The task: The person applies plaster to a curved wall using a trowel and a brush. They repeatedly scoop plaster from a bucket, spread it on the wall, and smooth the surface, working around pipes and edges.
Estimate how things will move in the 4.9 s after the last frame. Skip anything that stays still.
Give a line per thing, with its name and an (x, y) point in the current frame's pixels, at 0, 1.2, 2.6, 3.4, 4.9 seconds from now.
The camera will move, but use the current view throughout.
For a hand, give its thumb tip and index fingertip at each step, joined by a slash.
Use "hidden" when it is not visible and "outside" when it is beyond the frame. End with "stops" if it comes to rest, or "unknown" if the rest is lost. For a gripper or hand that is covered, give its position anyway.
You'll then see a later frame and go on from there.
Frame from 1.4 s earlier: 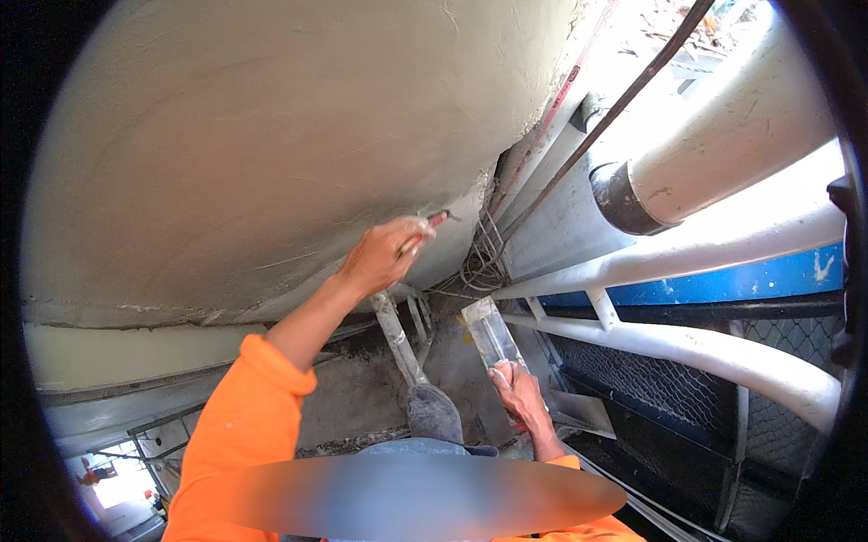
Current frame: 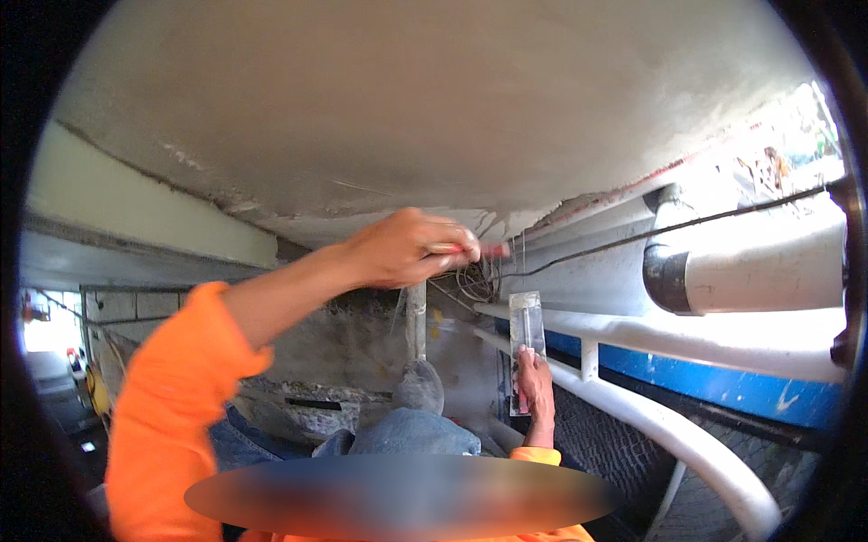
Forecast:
red-handled paintbrush: (483, 252) (429, 286) (196, 322) (186, 316) (178, 296)
steel plastering trowel with red handle: (528, 347) (566, 332) (515, 214) (525, 355) (465, 261)
left hand: (449, 260)/(465, 252) (410, 300)/(427, 293) (171, 350)/(172, 341) (167, 334)/(164, 322) (150, 308)/(148, 297)
right hand: (524, 347)/(519, 369) (553, 335)/(557, 347) (521, 228)/(522, 222) (519, 356)/(532, 358) (474, 259)/(467, 267)

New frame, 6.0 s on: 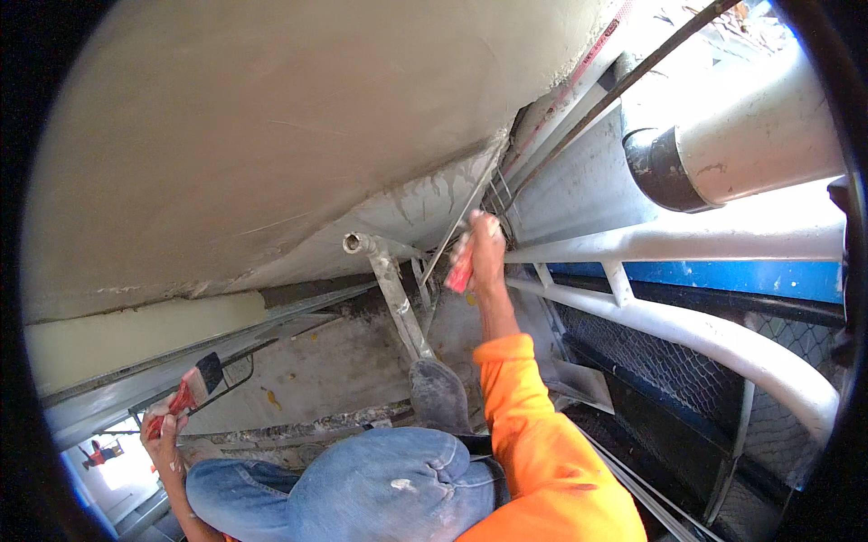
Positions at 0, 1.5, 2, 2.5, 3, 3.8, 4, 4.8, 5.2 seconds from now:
red-handled paintbrush: (186, 393) (191, 394) (198, 395) (193, 397) (190, 406) (380, 202) (345, 223) (279, 270) (120, 482)
steel plastering trowel with red handle: (464, 220) (413, 262) (450, 265) (475, 217) (423, 183) (535, 275) (522, 279) (493, 272) (466, 241)
left hand: (168, 415)/(165, 409) (173, 419)/(169, 410) (177, 418)/(174, 410) (184, 422)/(184, 415) (184, 434)/(184, 427) (378, 215)/(383, 201) (338, 247)/(340, 233) (256, 284)/(263, 286) (127, 506)/(126, 502)
right hand: (462, 217)/(459, 231) (421, 250)/(426, 256) (454, 279)/(462, 283) (481, 250)/(488, 237) (438, 200)/(432, 189) (499, 314)/(515, 316) (493, 318)/(508, 318) (473, 326)/(488, 325) (457, 296)/(467, 293)

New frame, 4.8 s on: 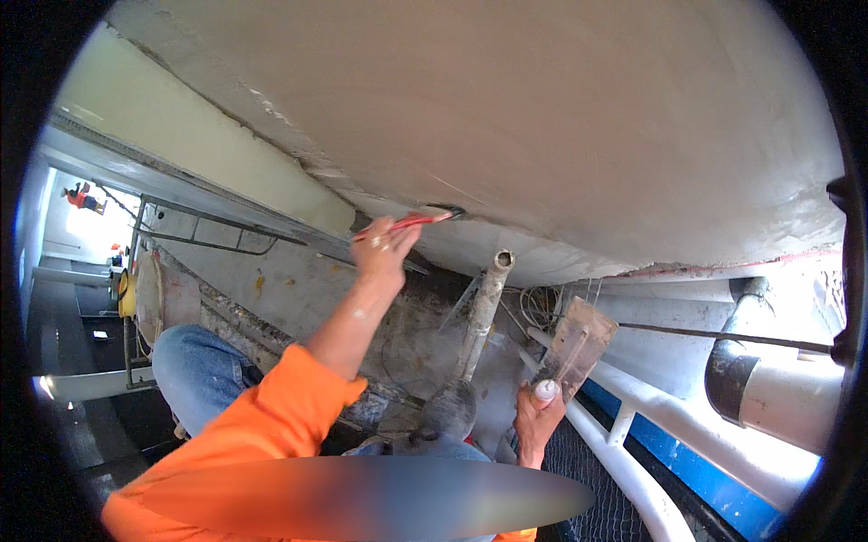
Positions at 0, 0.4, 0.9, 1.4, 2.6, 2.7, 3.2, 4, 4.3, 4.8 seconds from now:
red-handled paintbrush: (415, 221) (95, 275) (202, 388) (221, 308) (256, 340) (252, 343) (248, 344) (256, 349) (262, 341) (266, 339)
steel plastering trowel with red handle: (570, 358) (572, 322) (580, 316) (555, 330) (484, 228) (488, 217) (492, 222) (474, 199) (493, 212) (474, 209)
left hand: (386, 215)/(387, 220) (84, 303)/(85, 296) (202, 389)/(201, 391) (206, 322)/(210, 314) (251, 360)/(246, 352) (247, 365)/(244, 357) (243, 366)/(241, 357) (248, 370)/(247, 362) (251, 362)/(248, 354) (259, 357)/(258, 349)
right hand: (523, 385)/(534, 393) (531, 355)/(538, 357) (532, 343)/(546, 342) (510, 369)/(526, 373) (467, 256)/(475, 246) (473, 248)/(482, 236) (477, 261)/(488, 236) (468, 247)/(489, 221) (491, 254)/(508, 230) (466, 248)/(479, 227)

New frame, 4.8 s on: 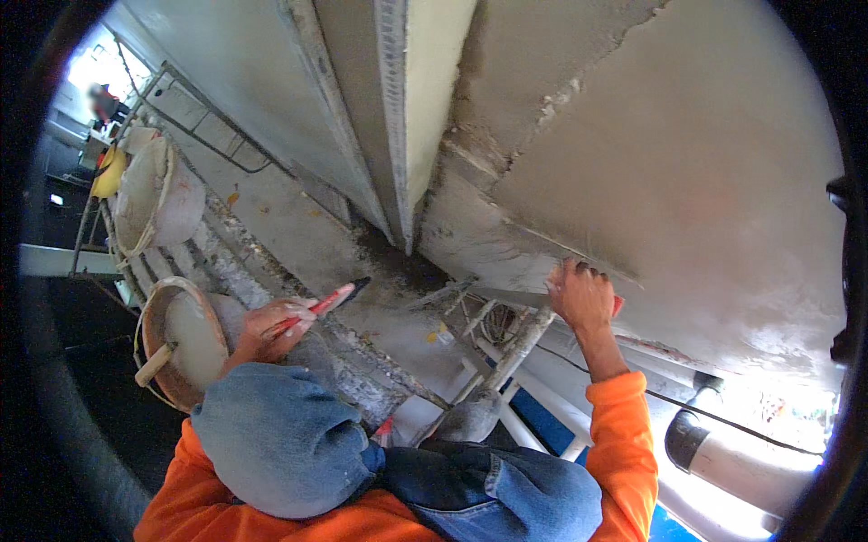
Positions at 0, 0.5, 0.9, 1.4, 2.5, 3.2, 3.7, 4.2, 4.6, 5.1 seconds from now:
red-handled paintbrush: (321, 306) (472, 246) (500, 239) (530, 176) (534, 209) (314, 149) (464, 219) (557, 242) (463, 217) (358, 248)
steel plastering trowel with red handle: (575, 256) (562, 313) (528, 290) (538, 248) (572, 280) (694, 170) (755, 296) (603, 312) (594, 265) (593, 280)
left hand: (304, 324)/(308, 315) (454, 260)/(463, 259) (476, 252)/(491, 251) (471, 211)/(503, 218) (506, 223)/(523, 224) (250, 225)/(249, 221) (434, 240)/(449, 233) (532, 257)/(550, 259) (416, 248)/(444, 244) (323, 276)/(328, 271)
right hand: (554, 284)/(572, 272) (538, 341)/(558, 328) (512, 310)/(518, 307) (522, 268)/(533, 259) (547, 302)/(559, 292) (652, 232)/(681, 231) (701, 362)/(722, 353) (582, 333)/(596, 319) (570, 296)/(588, 282) (575, 307)/(592, 297)

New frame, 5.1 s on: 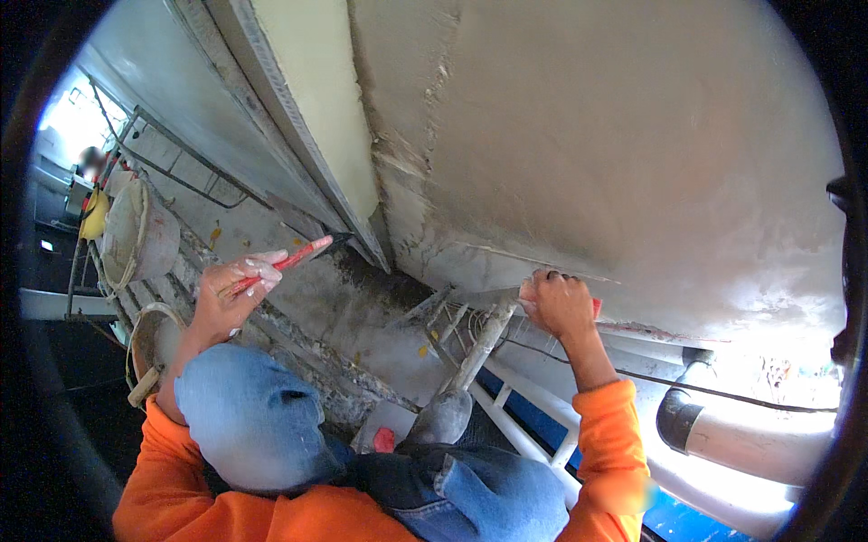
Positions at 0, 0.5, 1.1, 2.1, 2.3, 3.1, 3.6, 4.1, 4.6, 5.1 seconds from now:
red-handled paintbrush: (293, 257) (240, 287) (263, 272) (237, 293) (241, 285) (399, 239) (511, 253) (382, 264) (371, 271) (356, 260)
steel plastering trowel with red handle: (542, 266) (544, 231) hidden (551, 162) (617, 73) (612, 321) (584, 326) (554, 281) (599, 229) (717, 277)
left hand: (266, 285)/(268, 280) (221, 315)/(224, 309) (242, 298)/(239, 291) (224, 320)/(223, 313) (226, 312)/(226, 304) (377, 251)/(388, 245) (490, 266)/(506, 267) (327, 303)/(361, 305) (323, 300)/(346, 295) (317, 288)/(332, 278)
right hand: (527, 296)/(544, 283) (522, 271)/(543, 254) (787, 231)/(787, 251) (518, 222)/(552, 210) (577, 160)/(619, 159) (582, 361)/(605, 351) (562, 349)/(579, 339) (541, 309)/(552, 295) (580, 283)/(599, 264) (656, 342)/(668, 332)

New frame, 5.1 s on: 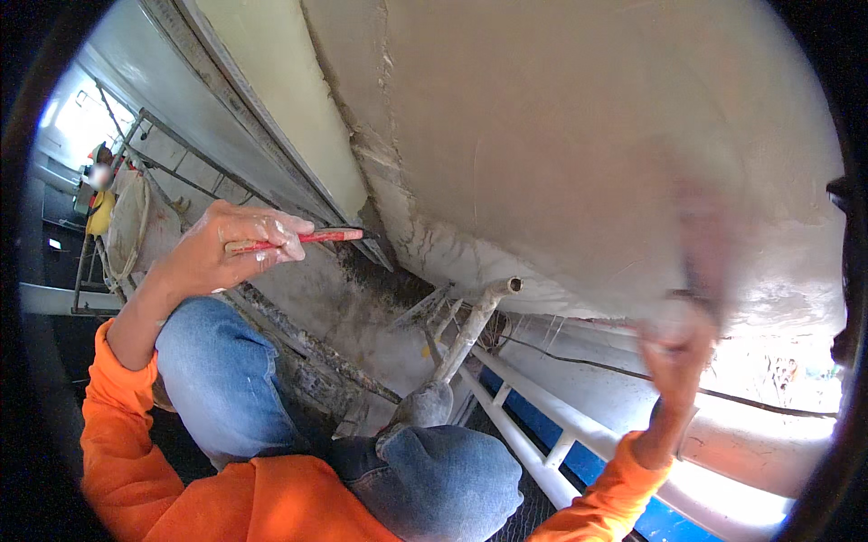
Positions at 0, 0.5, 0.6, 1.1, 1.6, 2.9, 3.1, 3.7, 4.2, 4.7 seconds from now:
red-handled paintbrush: (315, 237) (295, 248) (295, 253) (294, 248) (322, 232) (314, 229) (326, 225) (310, 230) (309, 231) (326, 219)
steel plastering trowel with red handle: (703, 257) (550, 275) (542, 266) (545, 228) (729, 35) (613, 244) (746, 184) (578, 300) (570, 265) hidden
left hand: (279, 263)/(291, 253) (263, 275)/(279, 266) (265, 278)/(280, 268) (272, 273)/(281, 266) (301, 250)/(314, 241) (286, 245)/(299, 236) (297, 241)/(309, 231) (286, 243)/(296, 236) (285, 247)/(297, 238) (310, 232)/(324, 223)
right hand: (637, 330)/(649, 320) (535, 299)/(544, 286) (536, 296)/(544, 283) (531, 274)/(545, 255) (689, 159)/(709, 157) (609, 296)/(622, 287) (718, 287)/(734, 273) (563, 327)/(574, 316) (554, 289)/(567, 286) (832, 221)/(835, 223)

